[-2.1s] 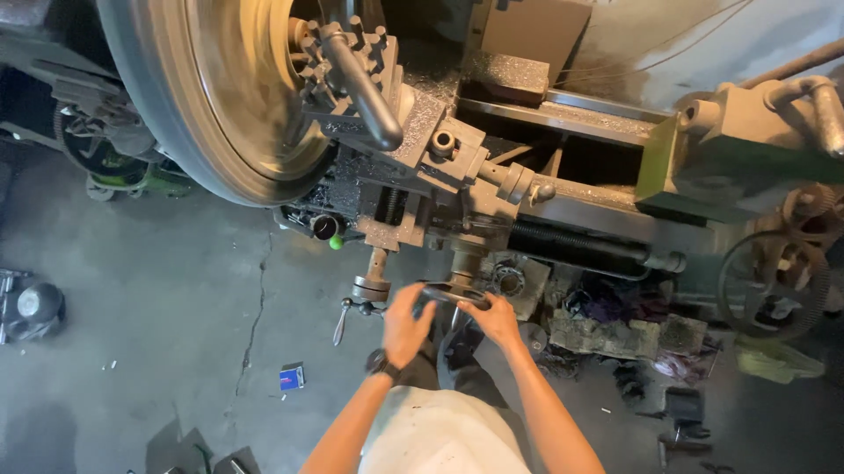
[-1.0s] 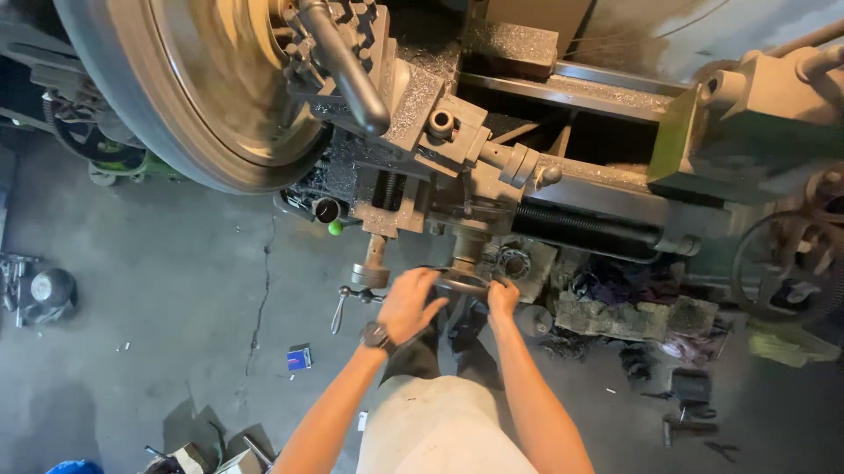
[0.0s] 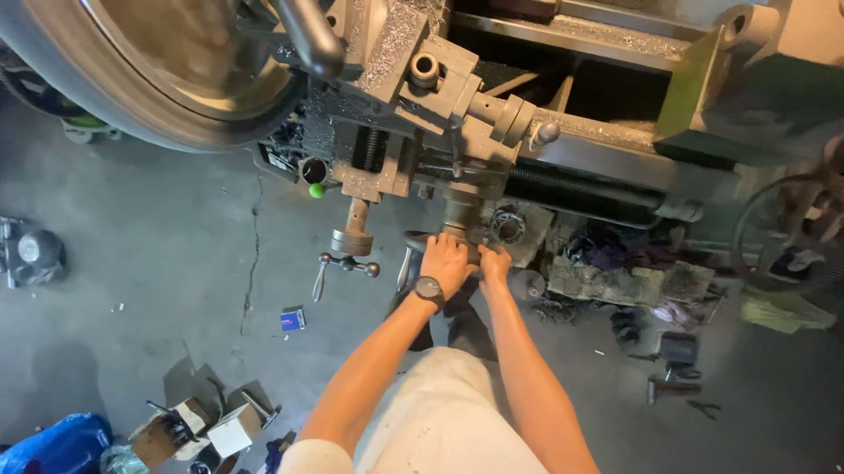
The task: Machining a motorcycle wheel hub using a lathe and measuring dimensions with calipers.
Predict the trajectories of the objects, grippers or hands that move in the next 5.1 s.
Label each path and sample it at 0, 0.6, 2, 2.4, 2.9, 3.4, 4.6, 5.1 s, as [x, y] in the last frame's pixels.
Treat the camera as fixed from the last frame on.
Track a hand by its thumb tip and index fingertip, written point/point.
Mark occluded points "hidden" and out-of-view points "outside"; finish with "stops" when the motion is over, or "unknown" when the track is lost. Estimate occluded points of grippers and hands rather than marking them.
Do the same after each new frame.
left hand: [473, 266]/[457, 251] [455, 261]/[436, 247] [470, 266]/[453, 251] [439, 262]/[431, 240] [469, 267]/[450, 253] [442, 262]/[441, 240] [445, 262]/[442, 239] [461, 265]/[442, 249]
right hand: [481, 245]/[489, 241] [500, 243]/[496, 246] [480, 248]/[489, 247] [487, 250]/[485, 254] [482, 241]/[495, 244] [488, 247]/[490, 244] [488, 250]/[491, 247] [500, 243]/[499, 250]

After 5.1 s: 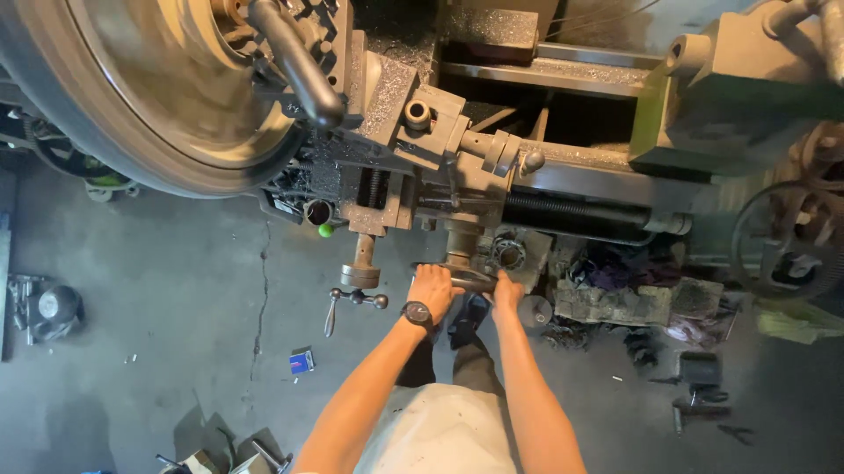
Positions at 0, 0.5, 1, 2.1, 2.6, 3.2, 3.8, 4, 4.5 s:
left hand: [464, 290]/[444, 276] [484, 296]/[464, 280] [464, 294]/[453, 281] [390, 310]/[333, 271] [457, 286]/[458, 302] [445, 271]/[449, 280] [456, 272]/[460, 278] [453, 274]/[455, 282] [434, 269]/[440, 273]
right hand: [501, 268]/[500, 275] [491, 277]/[496, 268] [495, 277]/[492, 278] [476, 294]/[481, 280] [463, 288]/[485, 275] [473, 293]/[479, 283] [459, 291]/[484, 284] [452, 289]/[471, 283] [476, 295]/[487, 286]

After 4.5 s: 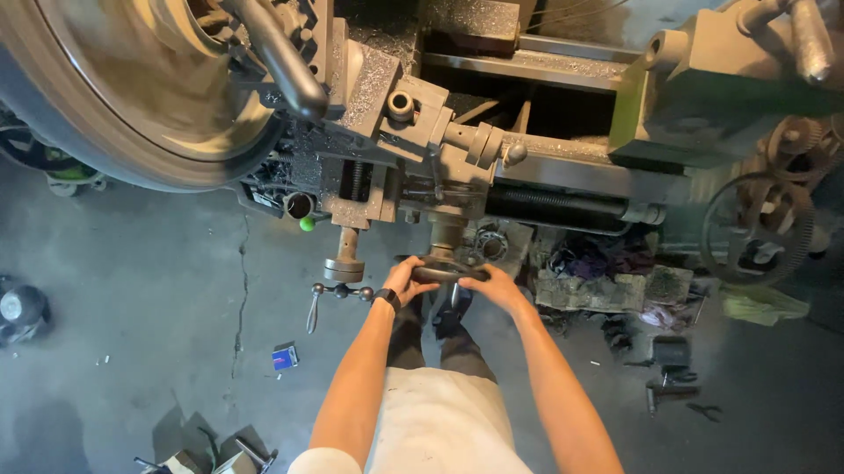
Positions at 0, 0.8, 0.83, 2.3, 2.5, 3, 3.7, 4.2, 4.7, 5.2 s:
left hand: [418, 259]/[425, 263] [426, 263]/[429, 269] [424, 263]/[427, 270] [416, 262]/[419, 266] [416, 258]/[420, 266] [431, 264]/[432, 270] [420, 258]/[422, 268] [420, 261]/[420, 279] [409, 258]/[409, 273] [442, 267]/[391, 264]
right hand: [461, 284]/[472, 275] [455, 285]/[465, 274] [456, 285]/[467, 274] [453, 285]/[472, 273] [447, 284]/[469, 274] [436, 284]/[466, 273] [444, 282]/[463, 275] [429, 281]/[453, 272] [453, 283]/[468, 274] [440, 277]/[464, 274]

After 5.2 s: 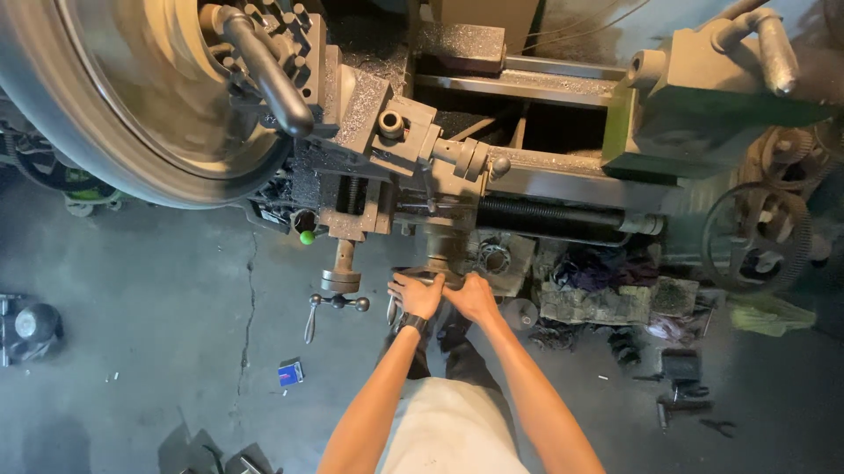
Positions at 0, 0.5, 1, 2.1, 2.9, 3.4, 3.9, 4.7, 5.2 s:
left hand: [443, 277]/[393, 275] [417, 270]/[394, 274] [407, 268]/[400, 276] [418, 270]/[404, 276] stops
right hand: [439, 286]/[463, 284] [447, 293]/[460, 281] [451, 291]/[464, 291] [436, 289]/[455, 280] [429, 287]/[443, 281] [420, 285]/[443, 276] [415, 281]/[439, 281] [426, 291]/[454, 284] [418, 288]/[450, 288]

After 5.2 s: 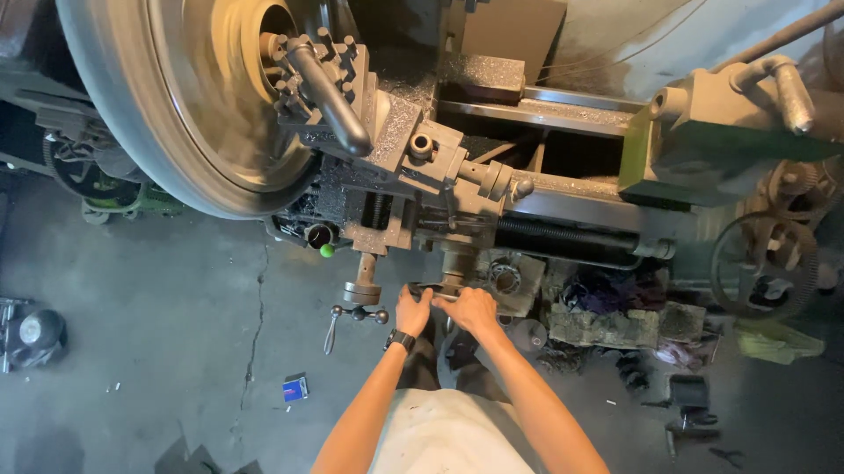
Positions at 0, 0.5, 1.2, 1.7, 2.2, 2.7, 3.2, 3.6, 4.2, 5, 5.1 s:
left hand: [430, 289]/[406, 284] [382, 312]/[342, 284] [385, 319]/[332, 292] [442, 309]/[426, 298] [463, 312]/[448, 301] [437, 310]/[419, 300] [461, 315]/[439, 302] [433, 310]/[423, 293] [467, 316]/[445, 304] [448, 312]/[431, 302] [453, 313]/[435, 302]
right hand: [432, 302]/[462, 303] [430, 301]/[459, 302] [470, 294]/[475, 288] [481, 297]/[481, 292] [467, 292]/[483, 292] [481, 300]/[480, 302] [465, 292]/[484, 297] [480, 297]/[478, 299] [474, 294]/[486, 306] [491, 297]/[488, 298] [489, 295]/[491, 301]

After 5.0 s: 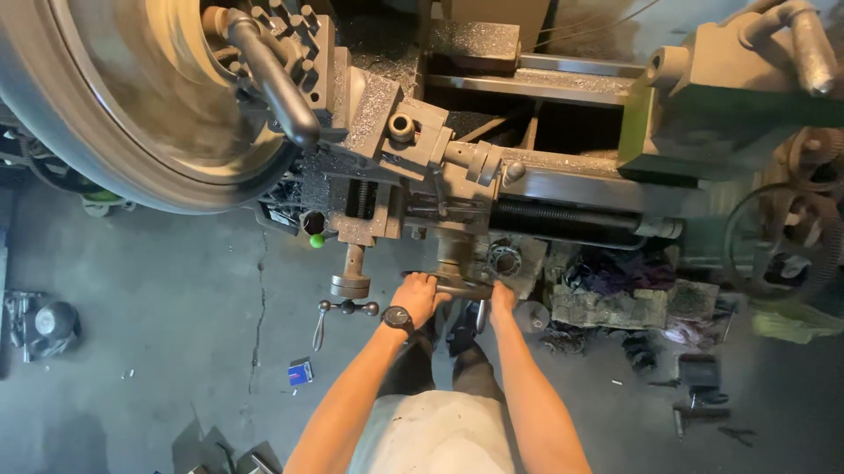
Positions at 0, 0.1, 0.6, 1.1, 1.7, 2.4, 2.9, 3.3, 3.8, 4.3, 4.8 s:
lathe carriage handwheel: [450, 286] [449, 286] [451, 286] [451, 286] [450, 288] [448, 282] [451, 284] [449, 282] [439, 281] [418, 290] [362, 274]
left hand: [449, 296]/[432, 286] [454, 297]/[436, 287] [459, 302]/[453, 287] [450, 297]/[430, 286] [463, 304]/[450, 287] [455, 295]/[429, 284] [448, 298]/[439, 279] [450, 294]/[435, 285] [464, 301]/[453, 284] [157, 259]/[170, 261] [151, 223]/[172, 208]
right hand: [497, 278]/[493, 280] [494, 277]/[496, 283] [482, 280]/[484, 280] [497, 279]/[492, 280] [479, 283]/[483, 281] [490, 273]/[491, 279] [480, 283]/[484, 282] [490, 278]/[485, 276] [475, 277]/[477, 274] [452, 287]/[453, 280] [284, 322]/[290, 310]

